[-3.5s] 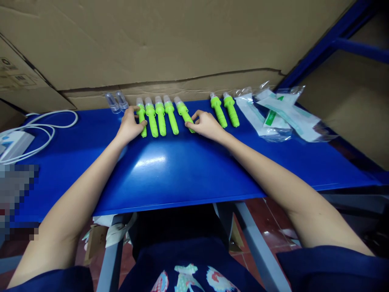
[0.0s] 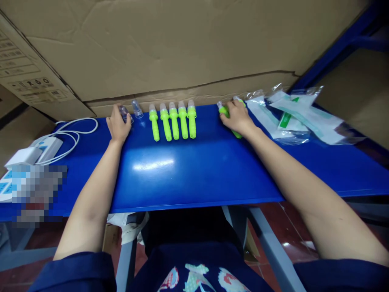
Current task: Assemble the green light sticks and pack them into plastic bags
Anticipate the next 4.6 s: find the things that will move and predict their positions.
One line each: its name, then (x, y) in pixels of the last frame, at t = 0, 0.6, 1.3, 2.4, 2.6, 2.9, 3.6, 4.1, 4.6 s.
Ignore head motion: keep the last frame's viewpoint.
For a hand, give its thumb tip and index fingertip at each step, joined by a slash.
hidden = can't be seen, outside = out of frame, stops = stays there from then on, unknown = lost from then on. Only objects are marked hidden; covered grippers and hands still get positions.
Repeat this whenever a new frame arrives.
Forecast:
green light stick: (227, 117) (227, 117) (225, 116) (227, 116) (227, 115) (229, 116) (228, 116) (229, 115) (219, 111)
clear plastic cap: (125, 114) (127, 115) (127, 116) (126, 117) (126, 117) (127, 117) (127, 115) (145, 111) (160, 118)
left hand: (129, 117)/(123, 107) (132, 116)/(127, 108) (135, 122)/(125, 108) (137, 123)/(122, 111) (138, 123)/(121, 106) (136, 121)/(123, 102) (137, 120)/(122, 100) (153, 114)/(144, 107) (168, 118)/(162, 110)
right hand: (221, 114)/(222, 106) (220, 116)/(221, 108) (218, 117)/(221, 106) (219, 118)/(222, 107) (218, 118)/(221, 107) (219, 117)/(224, 109) (219, 119)/(224, 108) (219, 118)/(224, 108) (212, 116)/(211, 104)

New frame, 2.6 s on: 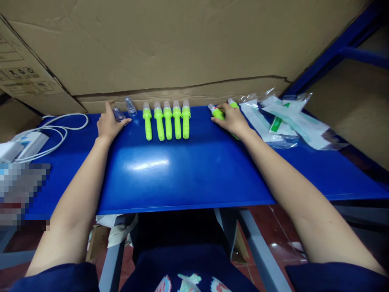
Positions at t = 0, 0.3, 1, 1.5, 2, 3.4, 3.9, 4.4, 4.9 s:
green light stick: (221, 117) (223, 118) (222, 117) (222, 117) (213, 112) (190, 129) (188, 127) stops
clear plastic cap: (119, 114) (119, 114) (119, 112) (137, 108) (152, 116) (174, 129) (174, 127) (175, 129) (171, 128)
left hand: (131, 120)/(114, 102) (129, 119)/(116, 98) (130, 117)/(114, 96) (146, 112)/(137, 104) (161, 116)/(156, 108) (182, 136)/(178, 125) (182, 133)/(179, 123) (179, 134)/(180, 123) (182, 135)/(177, 123)
right hand: (213, 120)/(216, 109) (214, 118)/(218, 110) (214, 120)/(219, 109) (213, 119)/(218, 109) (206, 117)/(206, 105) (182, 136)/(182, 125) (183, 133)/(180, 121) (190, 132)/(186, 127) (183, 132)/(183, 127)

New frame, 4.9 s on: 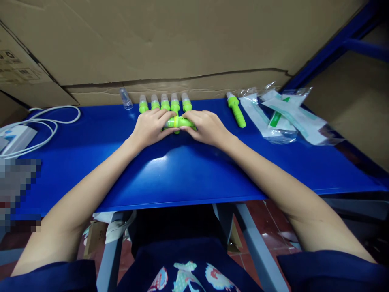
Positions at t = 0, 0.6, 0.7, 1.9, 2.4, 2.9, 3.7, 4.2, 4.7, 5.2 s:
left hand: (180, 130)/(174, 117) (173, 125)/(168, 109) (175, 127)/(170, 111) (179, 130)/(173, 111) (183, 132)/(180, 116) (173, 126)/(170, 112) (167, 129)/(169, 116) (167, 128)/(169, 116) (172, 129)/(169, 109) (165, 124)/(159, 114)
right hand: (181, 127)/(181, 121) (190, 118)/(188, 115) (191, 114)/(192, 120) (189, 123)/(188, 119) (191, 125)/(197, 133) (185, 126)/(186, 114) (188, 125)/(184, 123) (188, 125)/(186, 125) (187, 119)/(189, 124) (186, 127)/(189, 116)

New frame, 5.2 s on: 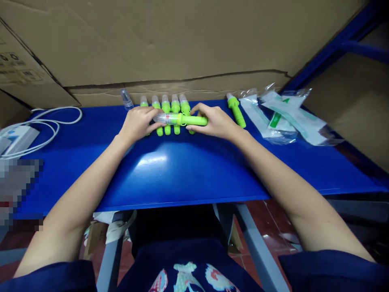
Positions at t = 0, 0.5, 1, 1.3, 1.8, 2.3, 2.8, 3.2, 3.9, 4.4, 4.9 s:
green light stick: (188, 120) (186, 119) (184, 117) (191, 105) (202, 107) (204, 116) (201, 117) (197, 116) (195, 114) stops
clear plastic cap: (164, 118) (163, 117) (163, 110) (174, 92) (193, 99) (192, 103) (191, 102) (190, 101) (192, 98) (196, 99) (197, 99)
green light stick: (144, 103) (144, 103) (144, 103) (144, 103) (144, 103) (144, 103) (144, 103) (144, 103) (145, 115) (148, 115) (149, 115)
left hand: (165, 124)/(160, 115) (167, 122)/(162, 108) (162, 111)/(160, 99) (160, 112)/(157, 91) (162, 114)/(160, 100) (163, 114)/(160, 102) (157, 112)/(155, 100) (156, 111)/(153, 99) (147, 116)/(143, 109) (149, 118)/(147, 109) (148, 117)/(147, 109)
right hand: (186, 128)/(190, 116) (188, 124)/(188, 121) (189, 115)/(196, 122) (195, 103)/(200, 116) (209, 111)/(208, 112) (208, 109)/(209, 115) (205, 126)/(206, 127) (201, 125)/(204, 124) (195, 122)/(195, 121) (193, 124)/(193, 123) (194, 124)/(192, 124)

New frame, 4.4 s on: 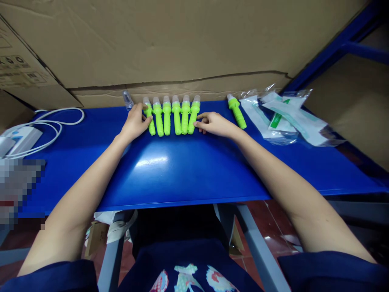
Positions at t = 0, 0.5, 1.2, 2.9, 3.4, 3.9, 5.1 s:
green light stick: (236, 111) (236, 111) (236, 111) (237, 107) (234, 104) (235, 115) (232, 121)
clear plastic cap: (128, 100) (128, 100) (128, 100) hidden (126, 100) (127, 106) (126, 108)
right hand: (194, 124)/(194, 124) (194, 124)/(193, 125) (195, 125)/(193, 126) (231, 106)/(234, 100) (229, 106)/(230, 98) (227, 110)/(229, 100) (217, 115)/(220, 107)

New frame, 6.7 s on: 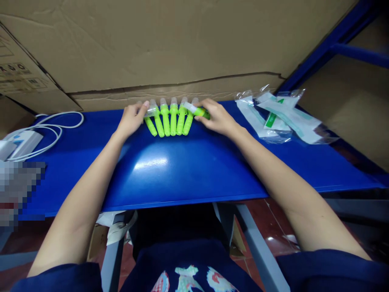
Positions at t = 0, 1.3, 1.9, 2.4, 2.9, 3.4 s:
green light stick: (203, 114) (186, 128) (183, 126) (180, 116) (181, 115) (184, 121)
clear plastic cap: (151, 111) (170, 126) (167, 125) (158, 116) (158, 116) (163, 122)
left hand: (149, 101)/(144, 118) (178, 124)/(176, 126) (181, 131)/(174, 122) (174, 120)/(166, 112) (173, 118)/(167, 111) (177, 127)/(172, 116)
right hand: (196, 118)/(192, 108) (177, 138)/(178, 121) (175, 136)/(172, 116) (186, 124)/(184, 113) (190, 120)/(186, 112) (192, 112)/(198, 124)

